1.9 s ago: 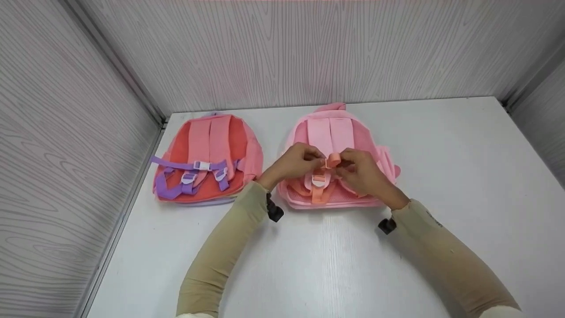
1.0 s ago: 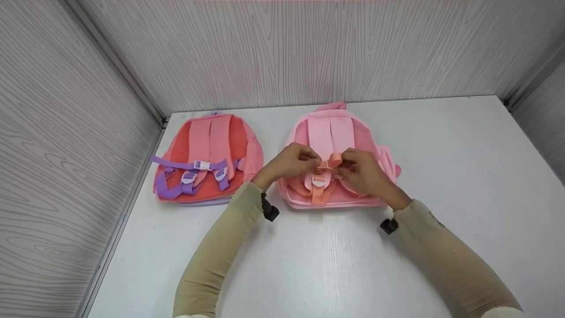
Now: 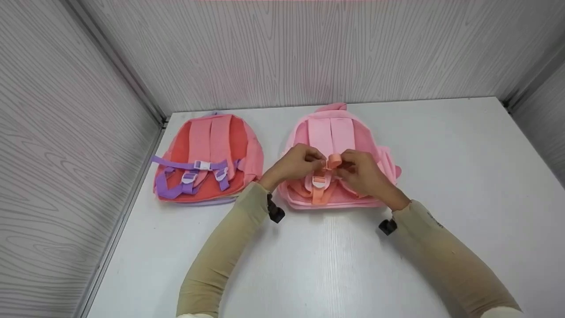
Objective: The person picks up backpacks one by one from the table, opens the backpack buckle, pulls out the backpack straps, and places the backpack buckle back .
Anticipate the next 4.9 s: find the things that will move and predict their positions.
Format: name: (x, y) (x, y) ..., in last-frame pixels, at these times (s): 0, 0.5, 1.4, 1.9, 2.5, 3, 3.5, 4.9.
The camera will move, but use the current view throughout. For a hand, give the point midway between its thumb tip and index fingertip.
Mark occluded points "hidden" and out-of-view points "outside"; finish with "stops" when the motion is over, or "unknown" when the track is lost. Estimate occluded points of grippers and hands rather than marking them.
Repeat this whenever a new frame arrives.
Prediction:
right hand: (327, 165) (331, 164) (328, 165) (328, 163) (324, 153) (317, 155) (320, 154) (330, 152)

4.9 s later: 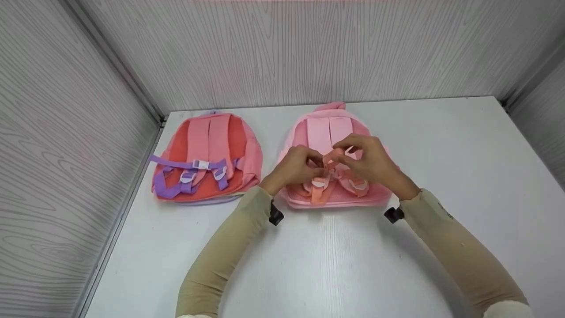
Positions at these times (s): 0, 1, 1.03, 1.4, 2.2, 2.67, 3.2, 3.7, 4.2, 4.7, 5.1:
left hand: (323, 165) (325, 165) (325, 165) (324, 165) (324, 164) (326, 163) (327, 162) (331, 163) (336, 163) (339, 163) (342, 162)
right hand: (329, 151) (340, 150) (340, 150) (342, 150) (361, 145) (373, 146) (379, 151) (378, 155) stops

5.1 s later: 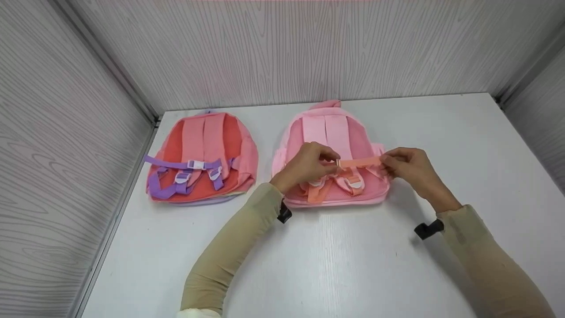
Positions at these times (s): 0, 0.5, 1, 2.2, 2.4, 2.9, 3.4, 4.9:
left hand: (338, 160) (341, 161) (344, 161) (355, 162) (356, 162) (360, 160) (364, 159) (375, 159)

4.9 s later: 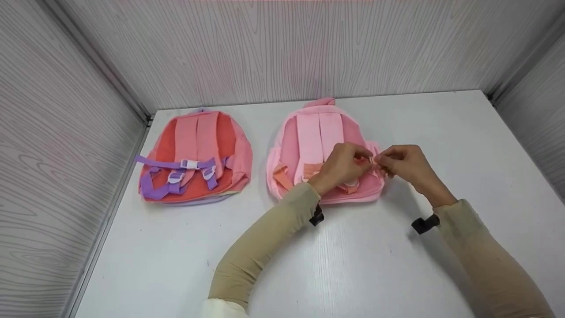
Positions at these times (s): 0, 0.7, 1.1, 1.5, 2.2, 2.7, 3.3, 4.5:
left hand: (370, 157) (364, 160) (356, 158) (338, 152) (300, 151) (277, 156) (268, 169) (277, 179)
right hand: (371, 155) (374, 155) (376, 152) (376, 152) (381, 157) (382, 164) (378, 169) (379, 175)

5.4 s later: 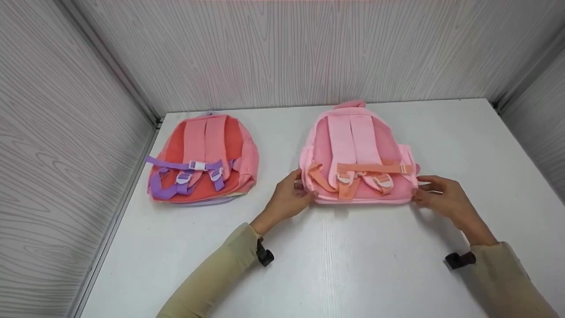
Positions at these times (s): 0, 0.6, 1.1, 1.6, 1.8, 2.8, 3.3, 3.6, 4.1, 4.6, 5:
light pink backpack with orange straps: (357, 155) (373, 153) (387, 149) (399, 146) (405, 144) (434, 139) (441, 139) stops
left hand: (307, 177) (323, 172) (337, 170) (354, 168) (361, 167) (391, 166) (397, 165) (397, 163) (384, 151) (356, 148) (327, 146)
right hand: (408, 179) (424, 176) (438, 174) (454, 169) (462, 169) unknown

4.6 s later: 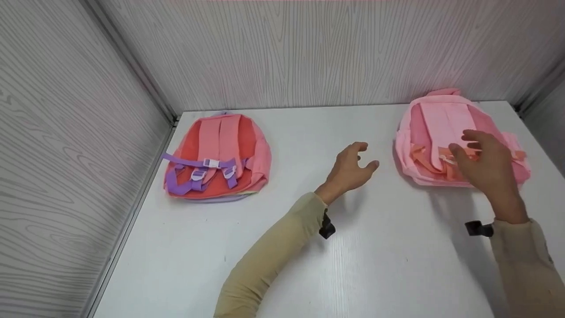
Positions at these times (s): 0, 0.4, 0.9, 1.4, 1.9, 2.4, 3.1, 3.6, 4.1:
left hand: (368, 149) (340, 146) (301, 149) (264, 151) (219, 153) (185, 151) (150, 164) (161, 173) (165, 173)
right hand: (453, 135) (406, 137) (371, 141) (334, 146) (303, 156) (278, 162) (265, 164) (256, 164) (255, 164)

